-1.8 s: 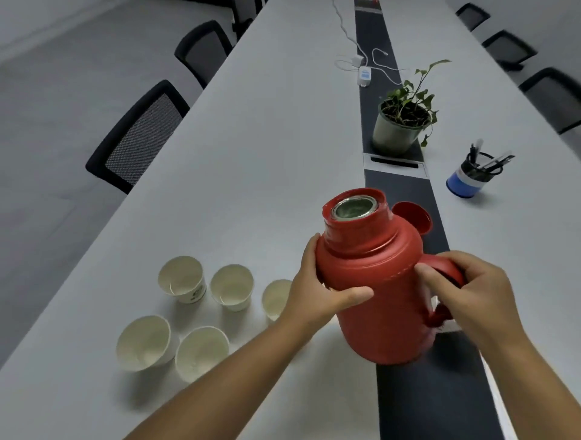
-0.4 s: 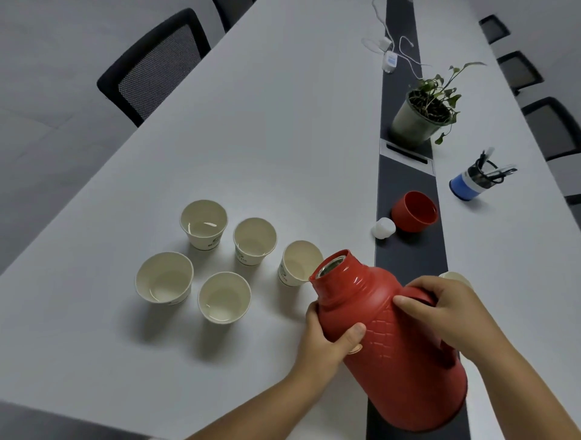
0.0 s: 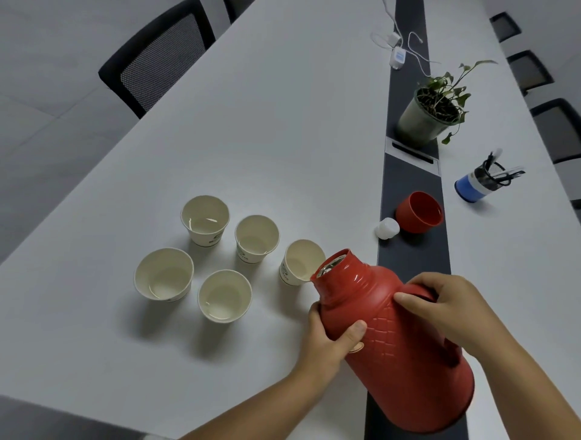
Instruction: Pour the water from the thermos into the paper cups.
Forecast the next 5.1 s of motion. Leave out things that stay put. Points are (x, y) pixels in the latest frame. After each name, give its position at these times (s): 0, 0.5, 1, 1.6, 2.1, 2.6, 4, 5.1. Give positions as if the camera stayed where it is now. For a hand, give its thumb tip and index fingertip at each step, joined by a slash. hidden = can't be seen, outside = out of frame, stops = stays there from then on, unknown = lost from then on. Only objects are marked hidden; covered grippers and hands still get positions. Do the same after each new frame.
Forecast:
red thermos: (395, 340) (392, 335) (392, 334) (394, 336) (392, 333) (392, 332) (364, 175) (353, 176)
stack of white paper cups: (460, 284) (460, 284) (460, 284) (460, 284) (460, 284) (460, 284) (460, 284) (455, 299)
left hand: (366, 328)/(342, 298) (362, 320)/(336, 289) (366, 322)/(338, 290) (364, 322)/(339, 294) (364, 321)/(340, 293) (372, 325)/(338, 289) (377, 193)/(361, 140) (450, 317)/(446, 282)
right hand: (389, 294)/(398, 299) (385, 287)/(393, 291) (384, 287)/(395, 292) (387, 289)/(396, 294) (385, 286)/(395, 291) (388, 287)/(398, 291) (384, 201)/(390, 189) (457, 323)/(462, 307)

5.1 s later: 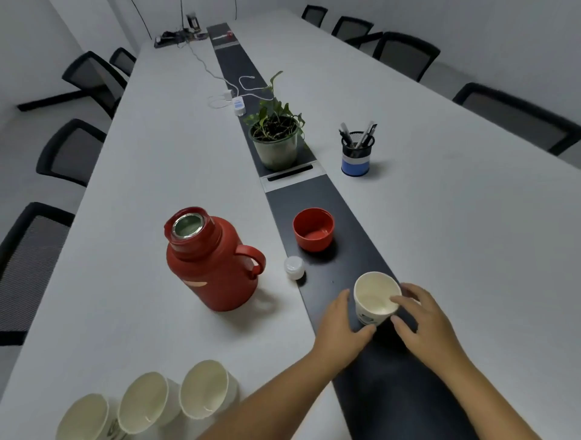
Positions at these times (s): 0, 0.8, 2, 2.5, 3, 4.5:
stack of white paper cups: (376, 298) (355, 356) (357, 284) (362, 289) stops
white paper cup: hidden hidden (452, 340) (383, 367) outside hidden
left hand: (377, 325)/(358, 288) (386, 364)/(367, 312) (380, 300)/(348, 268) (340, 374)/(319, 337) outside (210, 283)/(182, 240)
right hand: (393, 321)/(388, 299) (382, 340)/(383, 345) (452, 363)/(488, 371) (372, 391)/(385, 325) outside (251, 265)/(250, 262)

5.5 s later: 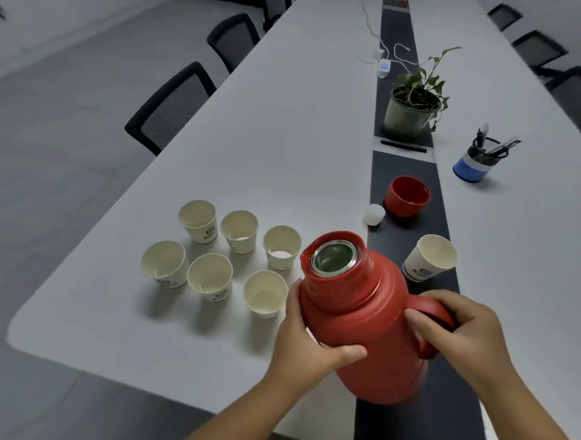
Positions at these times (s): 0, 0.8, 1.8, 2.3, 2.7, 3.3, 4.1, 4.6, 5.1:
red thermos: (365, 318) (345, 359) (345, 341) (343, 339) (342, 339) (345, 343) (340, 342) stops
left hand: (365, 358)/(318, 273) (317, 363)/(289, 318) (312, 340)/(299, 316) (309, 339)/(297, 312) (308, 338)/(299, 313) (312, 343)/(300, 317) (306, 346)/(299, 316) (308, 345)/(296, 318) (310, 349)/(294, 312)
right hand: (392, 316)/(399, 302) (341, 328)/(346, 334) (324, 298)/(328, 295) (321, 294)/(325, 295) (318, 295)/(323, 294) (322, 298)/(328, 300) (316, 297)/(325, 298) (316, 298)/(324, 300) (321, 300)/(333, 303)

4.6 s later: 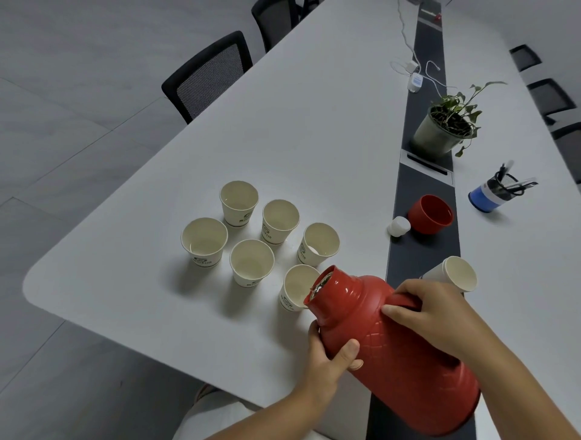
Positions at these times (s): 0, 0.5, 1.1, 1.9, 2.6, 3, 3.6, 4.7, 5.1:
red thermos: (394, 349) (393, 346) (411, 298) (381, 177) (371, 182) stops
stack of white paper cups: (452, 274) (452, 274) (452, 274) (452, 274) (454, 278) (441, 272) (436, 287) (428, 302) (455, 307)
white paper cup: hidden hidden hidden hidden hidden hidden hidden (517, 335) (549, 380)
left hand: (362, 346)/(340, 318) (369, 352)/(341, 311) (407, 325)/(374, 256) (387, 190)/(386, 146) (419, 251)/(429, 226) (436, 295)/(434, 257) (452, 317)/(453, 285) (446, 339)/(436, 303) (476, 335)/(461, 297)
right hand: (377, 304)/(386, 308) (383, 307)/(394, 312) (447, 312)/(459, 314) (400, 205)/(409, 202) (460, 276)/(468, 269) (455, 290)/(461, 286) (482, 293)/(471, 288) (559, 356)/(551, 359) (545, 393)/outside

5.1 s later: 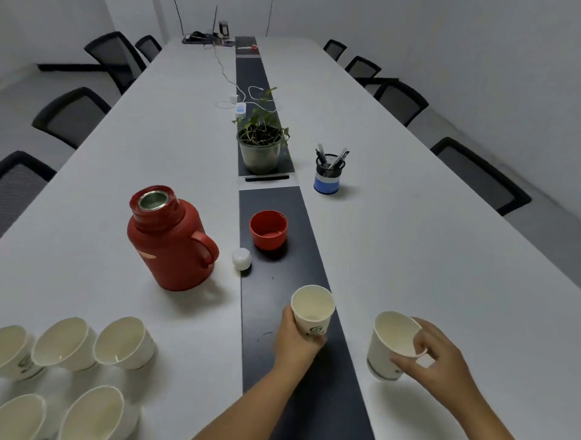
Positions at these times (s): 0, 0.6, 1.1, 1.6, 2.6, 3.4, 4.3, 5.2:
red thermos: (172, 240) (172, 240) (172, 240) (172, 240) (169, 238) (207, 340) (239, 369) (234, 363)
stack of white paper cups: (312, 311) (350, 302) stops
white paper cup: (395, 345) (366, 333) (195, 331) (183, 336) stops
left hand: (327, 335)/(302, 303) (306, 349)/(282, 314) outside outside (164, 255)/(139, 210) (182, 357)/(164, 314) (210, 371)/(202, 355) (188, 372)/(204, 348)
right hand: (392, 364)/(414, 359) (361, 365)/(368, 306) (185, 361)/(189, 313) (186, 367)/(193, 304) (207, 253)/(203, 251) (220, 314)/(221, 317) (216, 330)/(220, 331) (205, 321)/(213, 320)

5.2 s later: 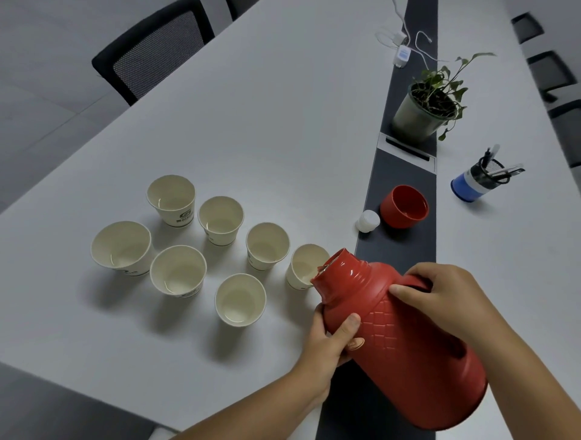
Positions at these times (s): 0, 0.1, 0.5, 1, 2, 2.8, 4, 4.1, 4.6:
red thermos: (401, 337) (401, 338) (400, 337) (401, 337) (402, 337) (400, 337) (429, 220) (414, 203) (373, 173)
left hand: (363, 322)/(351, 298) (361, 322)/(352, 298) (361, 321)/(352, 300) (363, 321)/(352, 298) (361, 322)/(350, 300) (361, 324)/(346, 299) (427, 252)/(424, 172) (411, 233)/(411, 160) (363, 203)/(352, 140)
right hand: (385, 284)/(394, 287) (386, 284)/(394, 288) (384, 282)/(393, 285) (383, 279)/(393, 283) (383, 279)/(393, 284) (383, 285)/(397, 290) (431, 261)/(440, 267) (415, 245)/(427, 250) (378, 214)/(390, 221)

